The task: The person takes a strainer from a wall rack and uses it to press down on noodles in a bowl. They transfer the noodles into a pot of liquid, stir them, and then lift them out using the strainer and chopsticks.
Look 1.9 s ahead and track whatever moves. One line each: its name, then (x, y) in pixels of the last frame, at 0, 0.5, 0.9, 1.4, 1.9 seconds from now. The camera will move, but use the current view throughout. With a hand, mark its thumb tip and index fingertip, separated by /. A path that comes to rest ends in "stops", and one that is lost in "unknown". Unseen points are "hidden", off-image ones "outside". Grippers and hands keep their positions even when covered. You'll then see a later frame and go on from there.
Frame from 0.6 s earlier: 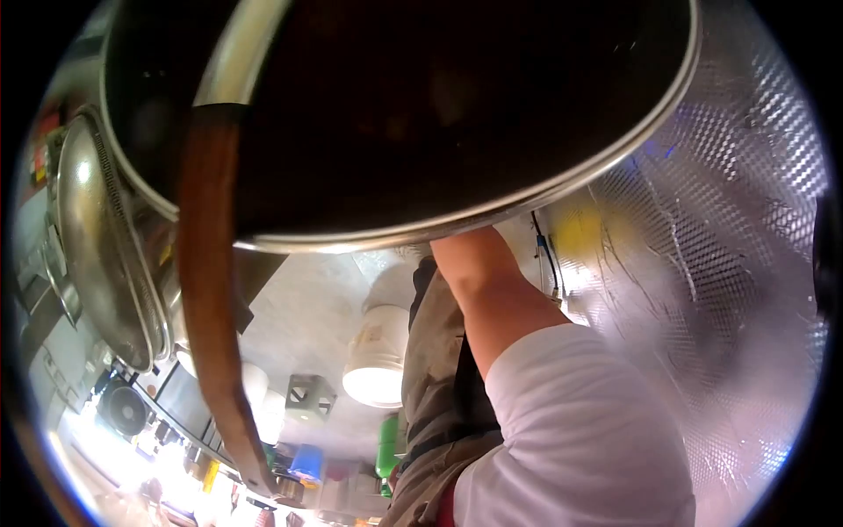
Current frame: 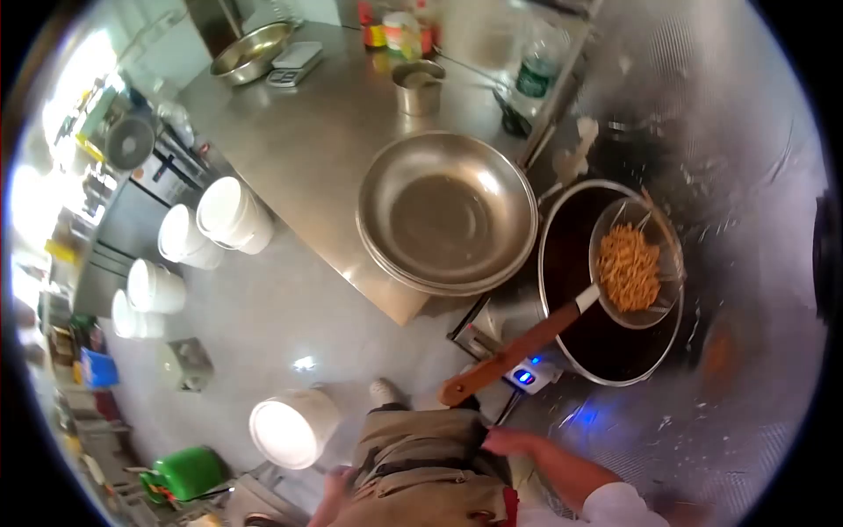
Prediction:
wide stainless steel bowl: (448, 209) (448, 209) (388, 160) (385, 151) (336, 84)
left hand: (350, 470)/(352, 472) (279, 413)/(284, 414) (267, 407)/(270, 413) (240, 356)/(245, 360) (208, 337)/(212, 338)
right hand: (471, 445)/(474, 446) (474, 267)/(480, 279) (424, 212)/(424, 215) (431, 173)/(435, 176) (354, 118)/(352, 121)

